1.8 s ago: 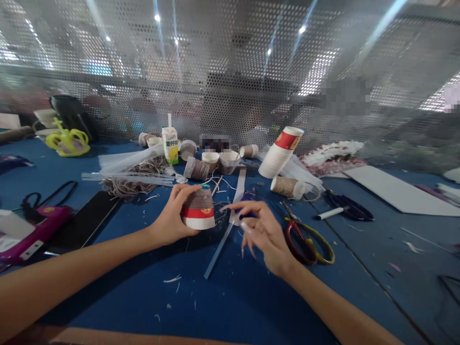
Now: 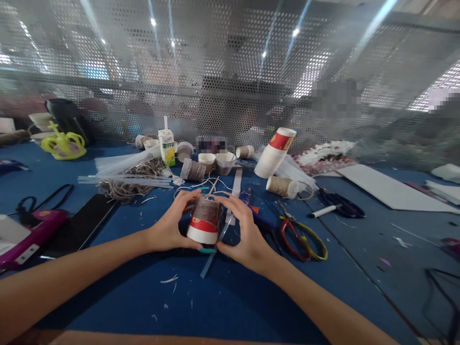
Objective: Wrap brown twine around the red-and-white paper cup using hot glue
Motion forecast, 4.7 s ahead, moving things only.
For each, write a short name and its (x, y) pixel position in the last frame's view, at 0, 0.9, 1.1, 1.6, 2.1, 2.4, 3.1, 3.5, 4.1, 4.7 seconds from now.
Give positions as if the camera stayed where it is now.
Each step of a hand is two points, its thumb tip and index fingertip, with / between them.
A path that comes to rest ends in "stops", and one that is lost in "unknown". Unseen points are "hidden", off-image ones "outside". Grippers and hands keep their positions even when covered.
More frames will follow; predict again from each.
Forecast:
red-and-white paper cup wrapped with twine: (205, 220) (191, 196) (189, 195) (196, 202) (199, 206) (200, 207) (200, 207) (198, 205) stops
blue hot glue gun: (254, 211) (251, 202) (265, 183) (253, 209) (250, 217) (250, 220) (250, 220) (252, 218) (256, 216) (259, 216)
left hand: (203, 249)/(201, 190) (196, 212)/(180, 181) (195, 212)/(181, 177) (195, 219)/(191, 184) (196, 224)/(196, 188) (194, 225)/(198, 190) (195, 223)/(196, 190) (196, 224)/(193, 189) (198, 223)/(190, 187) (199, 223)/(188, 187)
right hand: (217, 237)/(220, 196) (254, 209)/(256, 204) (254, 192)/(254, 196) (233, 219)/(239, 226) (238, 227)/(238, 227) (236, 229)/(233, 220) (233, 228)/(235, 221) (231, 227)/(234, 228) (242, 230)/(241, 231) (242, 225)/(243, 237)

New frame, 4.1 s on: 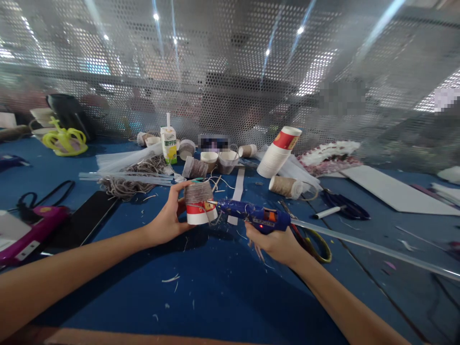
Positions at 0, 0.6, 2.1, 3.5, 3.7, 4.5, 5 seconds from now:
red-and-white paper cup wrapped with twine: (200, 203) (199, 202) (198, 199) (200, 203) (202, 206) stops
blue hot glue gun: (260, 217) (263, 216) (251, 208) (245, 207) stops
left hand: (201, 222)/(192, 186) (201, 222)/(191, 185) (198, 219)/(190, 183) (195, 220)/(193, 183) (198, 226)/(193, 184) (202, 233)/(198, 192) (199, 228)/(196, 188)
right hand: (245, 230)/(244, 231) (245, 225)/(246, 238) (249, 219)/(257, 204) (247, 228)/(244, 217) (253, 215)/(253, 203) (245, 249)/(237, 231) (259, 218)/(259, 206)

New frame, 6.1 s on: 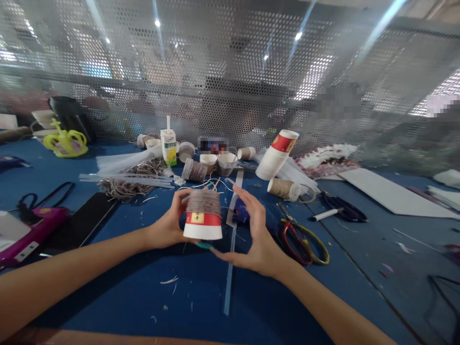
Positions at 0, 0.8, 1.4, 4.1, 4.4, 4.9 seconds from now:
red-and-white paper cup wrapped with twine: (203, 215) (205, 208) (199, 202) stops
blue hot glue gun: (243, 213) (243, 213) (245, 214) (254, 221) (258, 218) (256, 216)
left hand: (204, 244)/(197, 195) (201, 225)/(190, 183) (192, 219)/(192, 183) (190, 222)/(195, 187) (192, 220)/(189, 186) (192, 221)/(187, 188)
right hand: (220, 244)/(237, 192) (229, 232)/(237, 197) (256, 228)/(252, 214) (234, 231)/(240, 241) (236, 228)/(250, 242) (239, 224)/(249, 235)

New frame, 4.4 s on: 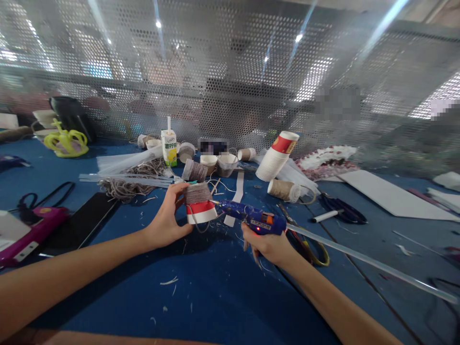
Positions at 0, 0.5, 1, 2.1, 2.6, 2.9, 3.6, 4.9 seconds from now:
red-and-white paper cup wrapped with twine: (200, 203) (199, 203) (195, 205) (198, 207) (198, 211) (200, 210) (200, 208) (208, 215)
blue hot glue gun: (258, 219) (257, 217) (253, 214) stops
left hand: (192, 221)/(190, 187) (192, 222)/(188, 188) (186, 219)/(198, 185) (191, 220)/(198, 187) (195, 224)/(201, 192) (194, 224)/(200, 190) (194, 228)/(194, 185) (202, 237)/(203, 196)
right hand: (237, 229)/(250, 243) (239, 225)/(249, 236) (244, 218)/(262, 194) (238, 212)/(244, 215) (216, 252)/(215, 244) (226, 237)/(227, 238) (241, 222)/(243, 225) (223, 274)/(240, 241)

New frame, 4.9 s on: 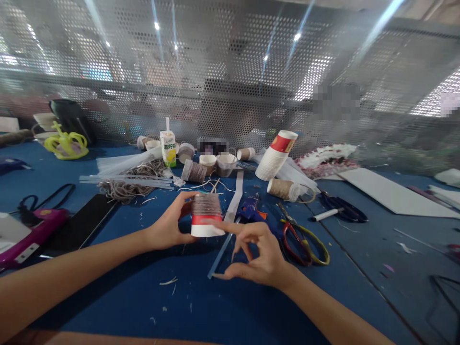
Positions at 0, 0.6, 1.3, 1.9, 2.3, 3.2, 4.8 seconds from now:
red-and-white paper cup wrapped with twine: (207, 215) (205, 215) (203, 218) (193, 201) (192, 197) (199, 201) (201, 207)
blue hot glue gun: (252, 213) (252, 213) (252, 213) (250, 213) (250, 213) (260, 202) (254, 222)
left hand: (201, 237)/(201, 196) (202, 237)/(195, 194) (204, 240)/(199, 195) (199, 220)/(183, 185) (199, 217)/(182, 180) (197, 222)/(190, 182) (199, 223)/(196, 184)
right hand: (222, 273)/(238, 240) (261, 198)/(263, 206) (214, 244)/(234, 219) (242, 220)/(254, 201) (253, 223)/(258, 210) (251, 208)/(248, 224) (234, 226)/(234, 227)

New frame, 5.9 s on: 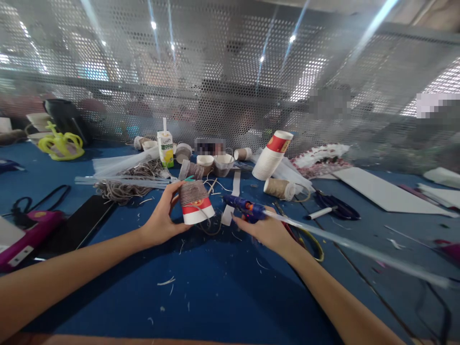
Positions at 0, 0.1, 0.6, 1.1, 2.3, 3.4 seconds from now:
red-and-white paper cup wrapped with twine: (195, 202) (195, 201) (194, 203) (198, 208) (202, 216) (204, 219)
left hand: (193, 221)/(186, 184) (192, 219)/(187, 182) (191, 218)/(189, 182) (193, 224)/(194, 188) (197, 235)/(192, 194) (201, 240)/(199, 192)
right hand: (236, 216)/(242, 219) (236, 215)/(249, 214) (241, 216)/(240, 204) (222, 234)/(221, 231) (239, 214)/(239, 218) (218, 235)/(228, 195)

